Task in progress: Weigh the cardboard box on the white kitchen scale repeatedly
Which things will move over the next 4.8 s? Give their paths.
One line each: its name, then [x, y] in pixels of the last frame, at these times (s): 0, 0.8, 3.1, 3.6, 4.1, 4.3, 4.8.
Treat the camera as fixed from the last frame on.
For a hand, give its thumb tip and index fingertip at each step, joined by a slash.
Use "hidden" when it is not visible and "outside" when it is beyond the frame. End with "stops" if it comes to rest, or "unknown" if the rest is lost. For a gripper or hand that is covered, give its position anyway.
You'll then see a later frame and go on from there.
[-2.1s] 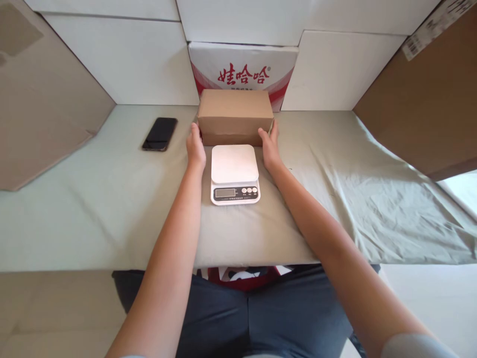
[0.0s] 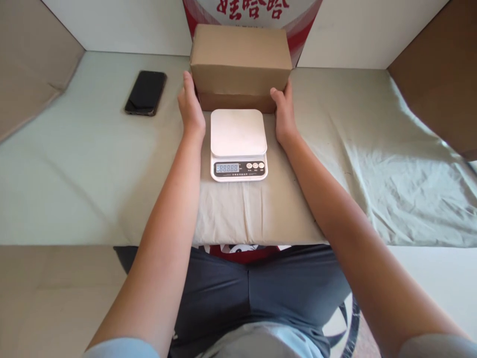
small brown cardboard box: [241, 66] [242, 53] [241, 90] [247, 91] stops
left hand: [179, 70]/[202, 74] [163, 59]/[196, 52] [136, 102]/[163, 85] [147, 109]/[177, 101] [165, 117]/[189, 106] [165, 118]/[190, 106] [167, 121]/[191, 107]

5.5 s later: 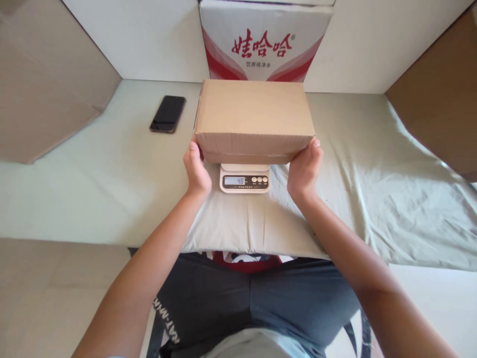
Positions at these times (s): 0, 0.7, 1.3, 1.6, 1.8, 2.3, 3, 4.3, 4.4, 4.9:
small brown cardboard box: [253, 120] [263, 59] [249, 91] [249, 96] [249, 97] [249, 96] [252, 93] [256, 123] stops
left hand: [187, 144]/[208, 131] [185, 93]/[217, 96] [191, 99]/[216, 95] [190, 99]/[216, 99] [189, 97]/[217, 100] [192, 103]/[211, 98] [185, 118]/[209, 115] [188, 152]/[205, 133] [181, 152]/[199, 131] [170, 151]/[189, 127]
right hand: [317, 138]/[297, 126] [314, 104]/[317, 70] [281, 105]/[278, 92] [281, 103]/[277, 96] [281, 104]/[276, 98] [283, 109]/[286, 95] [291, 125]/[292, 101] [298, 153]/[299, 132] [305, 152]/[310, 128] [318, 144]/[312, 131]

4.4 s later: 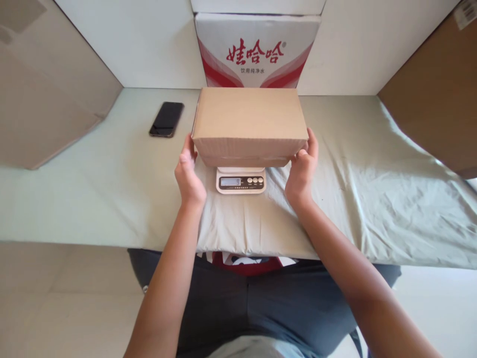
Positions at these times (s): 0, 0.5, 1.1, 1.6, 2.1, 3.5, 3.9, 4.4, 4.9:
small brown cardboard box: [250, 126] [249, 126] [249, 126] [250, 127] [260, 99] [245, 102] [246, 95] [249, 119] [248, 125]
left hand: [178, 154]/[195, 134] [167, 153]/[186, 130] [170, 154]/[193, 134] [184, 156]/[198, 135] [179, 146]/[210, 115] [198, 110]/[213, 110] [196, 103]/[213, 104] [181, 156]/[203, 135] [186, 162]/[204, 143]
right hand: [297, 151]/[302, 129] [311, 144]/[305, 131] [314, 140]/[302, 130] [303, 149]/[285, 138] [313, 141]/[299, 122] [276, 116]/[271, 109] [275, 112]/[272, 101] [287, 157]/[284, 136] [286, 160]/[282, 138]

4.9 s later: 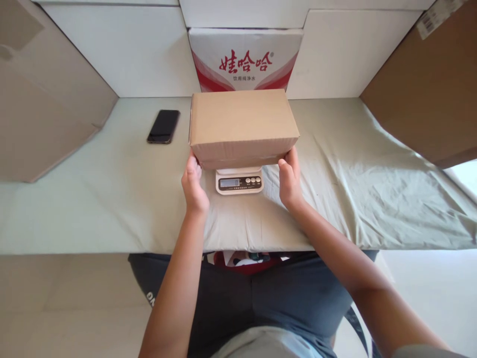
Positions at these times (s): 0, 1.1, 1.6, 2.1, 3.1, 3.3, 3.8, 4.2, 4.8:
small brown cardboard box: [243, 128] [243, 130] [243, 130] [243, 130] [242, 129] [243, 129] [244, 119] [238, 99] [235, 107]
left hand: [186, 165]/[202, 147] [160, 144]/[177, 128] [172, 146]/[186, 131] [177, 151]/[190, 133] [187, 158]/[200, 139] [186, 157]/[200, 139] [187, 144]/[205, 131] [182, 114]/[208, 111] [187, 114]/[204, 111]
right hand: [280, 159]/[275, 139] [313, 140]/[300, 128] [296, 139]/[289, 129] unknown

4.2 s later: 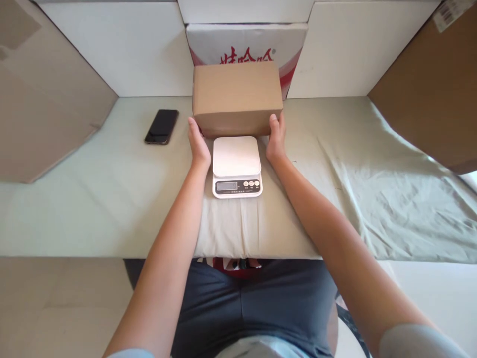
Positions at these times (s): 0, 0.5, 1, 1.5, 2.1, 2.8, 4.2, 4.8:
small brown cardboard box: [238, 98] [235, 107] [236, 108] [235, 108] [236, 121] [242, 131] stops
left hand: [178, 115]/[207, 111] [185, 114]/[203, 111] [186, 116]/[206, 113] [184, 115]/[204, 112] [172, 169]/[188, 139] [183, 170]/[198, 146] [166, 169]/[177, 141] [166, 169]/[177, 139]
right hand: [274, 113]/[270, 94] [269, 112]/[264, 101] [266, 113]/[263, 104] [267, 120]/[259, 109] [280, 163]/[276, 129] [279, 166]/[279, 137] [300, 153]/[296, 134] [297, 152]/[289, 137]

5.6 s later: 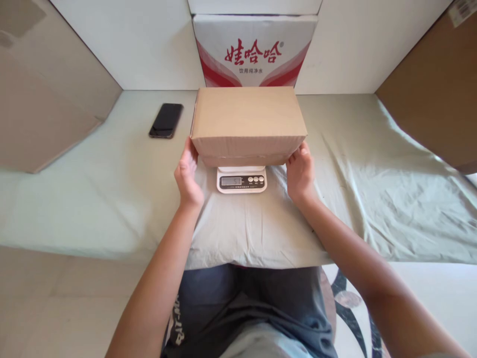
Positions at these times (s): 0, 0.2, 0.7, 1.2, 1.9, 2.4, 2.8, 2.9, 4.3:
small brown cardboard box: [248, 125] [249, 125] [248, 126] [249, 79] [243, 96] [242, 101] [236, 90] [236, 83] [248, 124]
left hand: [178, 160]/[195, 136] [181, 159]/[198, 137] [184, 157]/[204, 138] [167, 102]/[198, 93] [188, 106]/[209, 102] [187, 107]/[207, 105] unknown
right hand: [301, 148]/[288, 137] [300, 148]/[285, 138] [290, 153]/[281, 138] [292, 112]/[290, 90] [275, 103]/[272, 102] [271, 110]/[272, 106] [264, 104]/[269, 85] [266, 99]/[273, 78] [285, 156]/[285, 129]

